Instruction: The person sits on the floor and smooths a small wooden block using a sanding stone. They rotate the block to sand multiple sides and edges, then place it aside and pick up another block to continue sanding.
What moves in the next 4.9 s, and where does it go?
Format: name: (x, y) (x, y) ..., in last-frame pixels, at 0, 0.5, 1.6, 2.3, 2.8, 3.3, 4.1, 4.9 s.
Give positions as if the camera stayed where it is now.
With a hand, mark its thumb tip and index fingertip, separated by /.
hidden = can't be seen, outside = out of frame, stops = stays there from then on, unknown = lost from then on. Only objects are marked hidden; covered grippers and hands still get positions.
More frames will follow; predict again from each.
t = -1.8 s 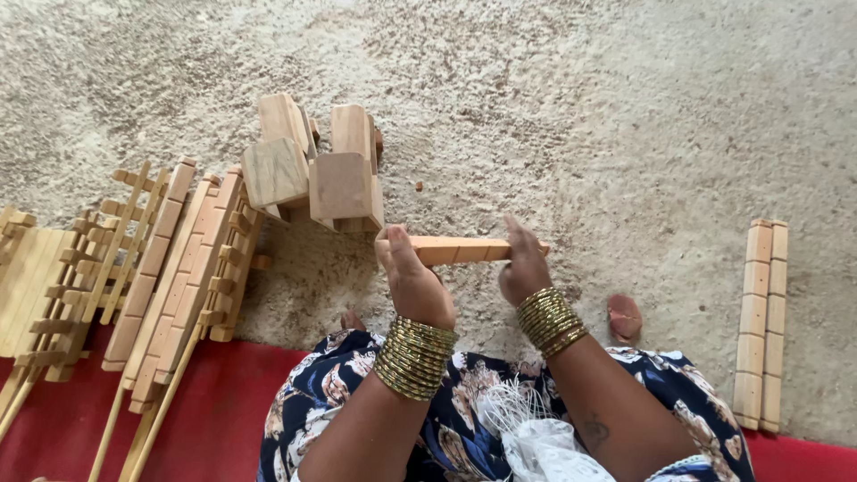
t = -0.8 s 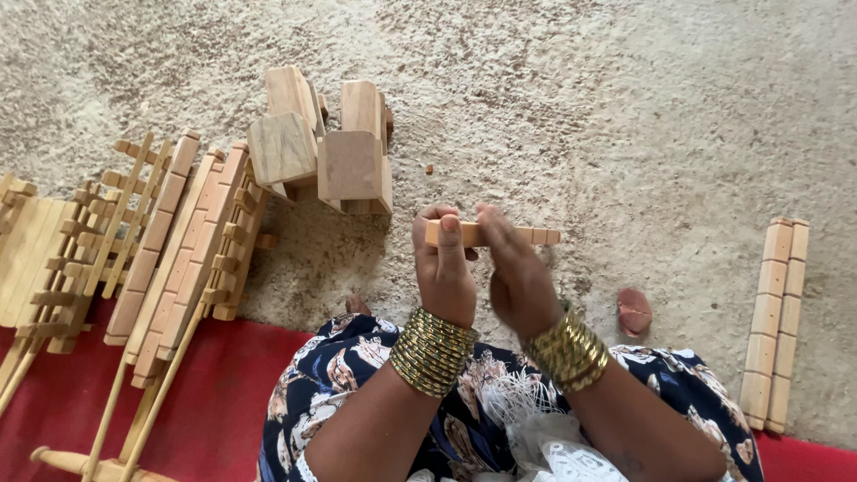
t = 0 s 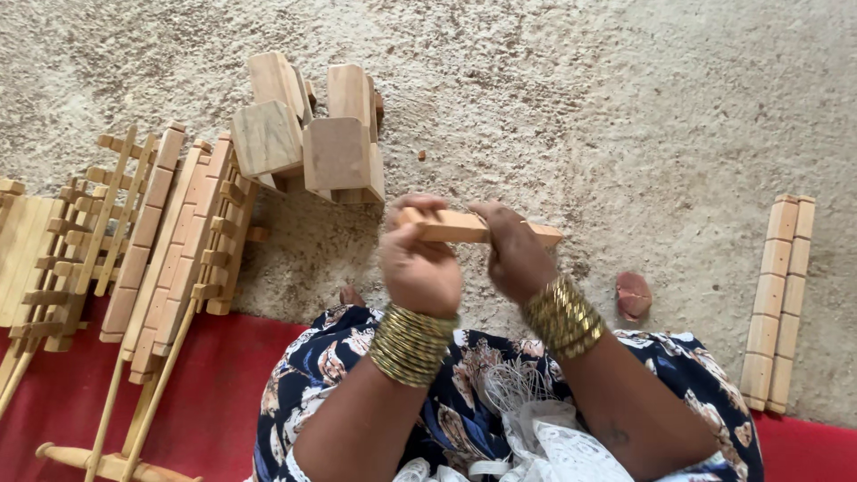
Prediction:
left hand: (415, 225)/(413, 202) (422, 240)/(431, 244) (404, 200)/(416, 203) (406, 204)/(411, 209) (409, 206)/(419, 217) (366, 207)/(403, 216) (417, 226)/(426, 235) (366, 216)/(405, 221)
right hand: (491, 231)/(468, 208) (482, 244)/(465, 220) (517, 225)/(504, 206) (526, 218)/(514, 187) (505, 219)/(481, 190) (489, 237)/(464, 215) (473, 253)/(465, 224) (499, 218)/(480, 193)

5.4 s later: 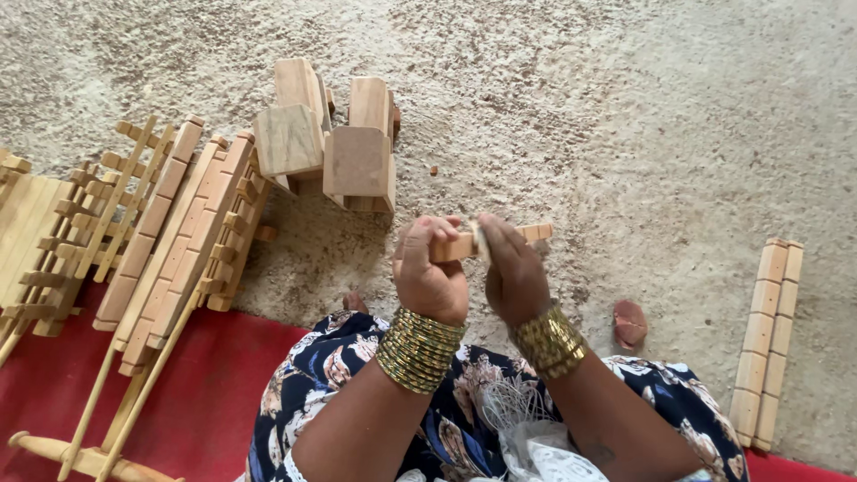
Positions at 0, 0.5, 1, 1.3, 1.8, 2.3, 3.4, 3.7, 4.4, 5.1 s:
small pale sanding stone: (479, 241) (512, 231) (490, 241) hidden hidden hidden hidden (478, 236) (485, 231) (490, 227)
left hand: (426, 225)/(433, 239) (420, 232)/(426, 246) (454, 223)/(470, 228) (416, 202)/(425, 230) (403, 211)/(412, 224) (430, 210)/(443, 228) (423, 203)/(435, 229) (425, 206)/(437, 227) (417, 205)/(431, 225) (399, 205)/(408, 219)
right hand: (493, 241)/(480, 220) (526, 237)/(517, 212) (499, 243)/(487, 224) (530, 238)/(520, 212) (507, 242)/(489, 220) (482, 273)/(459, 241) (489, 264)/(475, 233) (494, 252)/(482, 225) (497, 262)/(478, 247) (505, 253)/(498, 227)

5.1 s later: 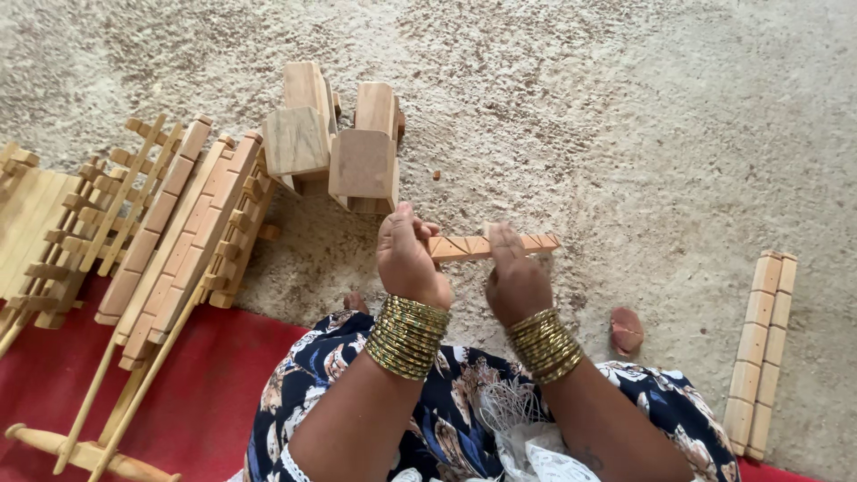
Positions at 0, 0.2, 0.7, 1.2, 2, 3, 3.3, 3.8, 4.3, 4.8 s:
carved wooden stick: (485, 246) (490, 246) (501, 255) (496, 251) (496, 257) (505, 258) (492, 248) stops
small pale sanding stone: (490, 233) hidden hidden hidden hidden (489, 258) hidden hidden hidden hidden
left hand: (402, 208)/(411, 221) (410, 205)/(419, 222) (439, 222)/(446, 231) (417, 209)/(424, 227) (421, 245)/(419, 264) (453, 232)/(462, 249) (422, 217)/(427, 225) (433, 215)/(437, 227) (423, 218)/(423, 226) (433, 219)/(436, 226)
right hand: (505, 258)/(498, 232) (523, 251)/(522, 224) (486, 267)/(470, 245) (504, 242)/(504, 225) (458, 273)/(461, 249) (451, 294)/(485, 261) (495, 265)/(502, 226) (500, 249)/(502, 221) (494, 259)/(484, 228) (515, 243)/(511, 217)

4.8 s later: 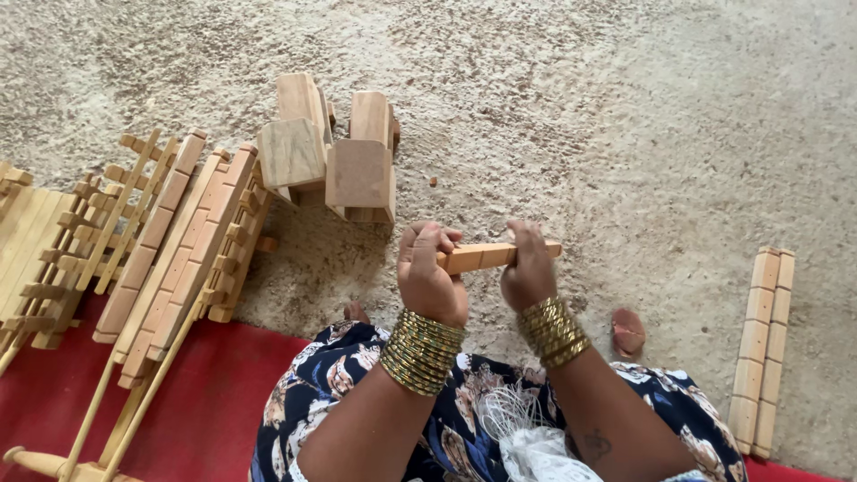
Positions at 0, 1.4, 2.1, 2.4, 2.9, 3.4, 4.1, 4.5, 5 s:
carved wooden stick: (493, 254) (509, 262) (493, 258) (493, 256) (486, 246) (495, 250) (540, 249) (556, 258) (526, 226)
left hand: (431, 226)/(434, 233) (483, 236)/(478, 233) (430, 225)/(422, 222) (425, 228)/(419, 220) (403, 213)/(394, 215) (419, 219)/(415, 213) (536, 271)/(521, 213) (527, 243)/(521, 243) (525, 214)/(536, 197)
right hand: (513, 247)/(509, 221) (475, 289)/(474, 252) (481, 261)/(476, 245) (496, 249)/(485, 232) (518, 242)/(506, 230) (488, 258)/(470, 233) (468, 283)/(479, 251) (565, 269)/(566, 278) (584, 311)/(525, 332)

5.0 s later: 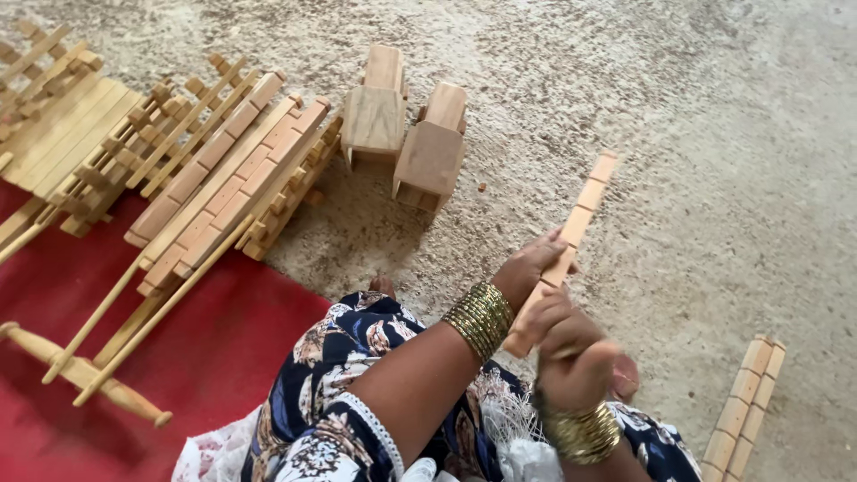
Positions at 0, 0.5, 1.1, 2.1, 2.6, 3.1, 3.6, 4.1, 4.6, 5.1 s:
carved wooden stick: (565, 252) (549, 272) (525, 269) (508, 247) (521, 272) (533, 300) (530, 302) (545, 272) (553, 284) (533, 274)
left hand: (559, 242)/(570, 229) (554, 257)/(557, 250) (513, 265)/(524, 274) (501, 231)/(521, 241) (516, 264)/(521, 274) (536, 287)/(542, 285) (527, 305)/(521, 307) (485, 239)/(521, 223) (491, 254)/(493, 253) (469, 233)/(455, 219)
right hand: (619, 341)/(548, 347) (586, 291)/(585, 284) (529, 279)/(528, 262) (501, 323)/(488, 310) (536, 283)/(530, 263) (549, 273)/(569, 245) (520, 291)/(529, 266) (555, 285)/(553, 268) (522, 284)/(512, 251) (520, 284)/(507, 247)

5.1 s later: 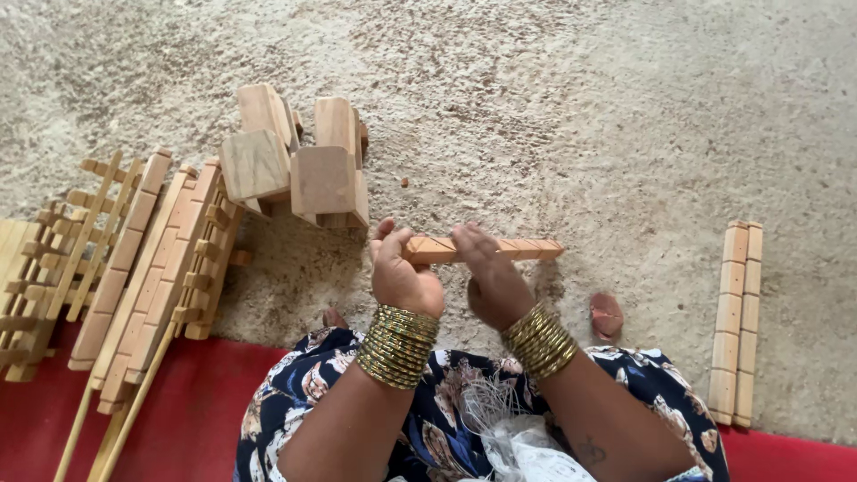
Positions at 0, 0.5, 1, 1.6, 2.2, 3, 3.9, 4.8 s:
left hand: (404, 233)/(389, 223) (416, 239)/(406, 227) (407, 235)/(410, 230) (393, 229)/(398, 229) (386, 228)/(401, 227) (380, 218)/(402, 226) (357, 218)/(393, 227) (382, 214)/(404, 224)
right hand: (482, 260)/(455, 230) (487, 263)/(465, 226) (509, 267)/(494, 235) (513, 270)/(497, 238) (507, 257)/(492, 226) (477, 273)/(452, 229) (520, 263)/(515, 217) (492, 242)/(481, 232)

